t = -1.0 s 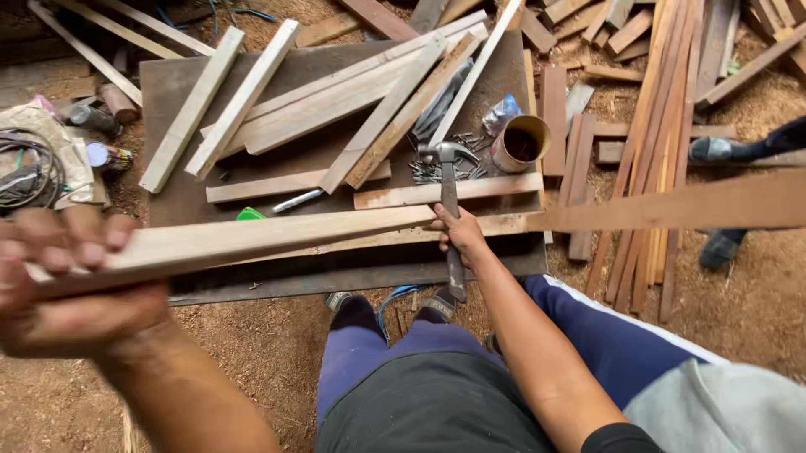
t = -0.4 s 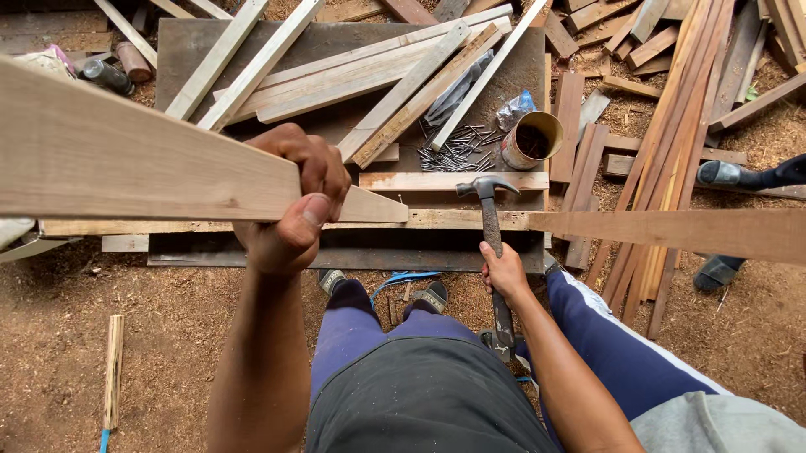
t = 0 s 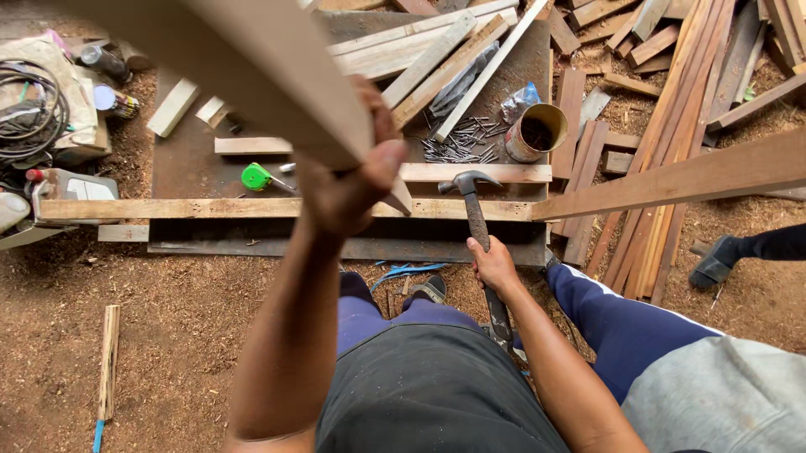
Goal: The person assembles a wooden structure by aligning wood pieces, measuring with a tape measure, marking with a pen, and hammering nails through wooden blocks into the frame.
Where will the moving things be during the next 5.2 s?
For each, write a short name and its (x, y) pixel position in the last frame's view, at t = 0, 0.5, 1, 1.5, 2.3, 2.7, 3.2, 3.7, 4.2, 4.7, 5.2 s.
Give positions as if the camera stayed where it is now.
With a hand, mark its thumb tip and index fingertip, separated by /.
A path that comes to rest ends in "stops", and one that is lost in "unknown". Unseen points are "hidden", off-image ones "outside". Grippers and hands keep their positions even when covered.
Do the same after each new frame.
claw hammer: (480, 235) (465, 236) (453, 241) (437, 241) (434, 237) (434, 235) (436, 233) (451, 233) (445, 195) (423, 153) (435, 188)
long pale wooden post: (296, 94) (446, 85) (361, 70) (341, 77) (291, 126) (296, 126) (306, 110) (294, 124) (281, 198) (296, 208) (300, 206)
left hand: (392, 150)/(383, 137) (455, 158)/(451, 132) (417, 123)/(405, 110) (415, 143)/(403, 113) (394, 181)/(392, 172) (397, 182)/(393, 172) (405, 184)/(404, 170) (406, 184)/(407, 177) (391, 193)/(388, 187) (390, 196)/(381, 189) (391, 196)/(381, 186)
right hand: (468, 241)/(474, 250) (454, 251)/(463, 262) (445, 253)/(456, 256) (435, 263)/(445, 254) (432, 256)/(442, 251) (433, 256)/(443, 252) (436, 255)/(444, 252) (444, 245)/(456, 240) (449, 207)/(458, 209) (432, 179)/(443, 182) (434, 193)/(446, 190)

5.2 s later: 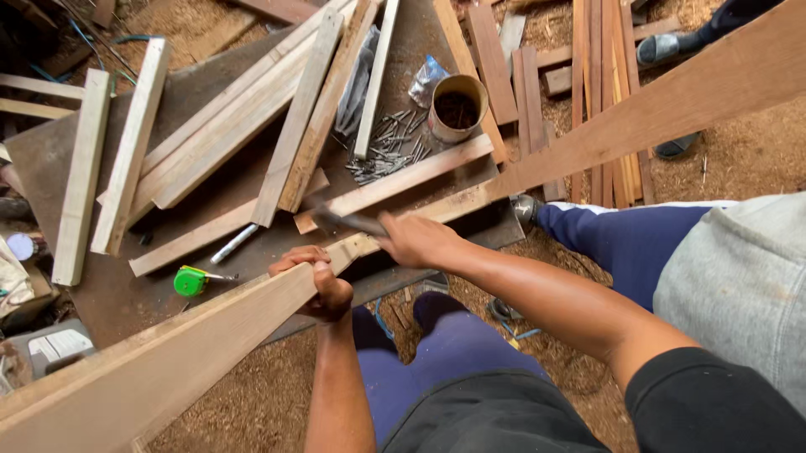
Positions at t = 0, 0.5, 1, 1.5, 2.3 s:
claw hammer: (365, 225) (354, 226) (375, 214) (413, 250) hidden
long pale wooden post: (220, 333) (213, 336) (217, 345) (104, 376) (482, 167)
left hand: (318, 265)/(303, 261) (319, 271)/(307, 267) (322, 273)/(311, 271) (256, 357)/(163, 284) (289, 229)/(324, 165)
right hand: (366, 233)/(379, 220) (362, 238)/(378, 228) (383, 236)/(396, 235) (414, 268)/(429, 266) (361, 240)/(374, 197)

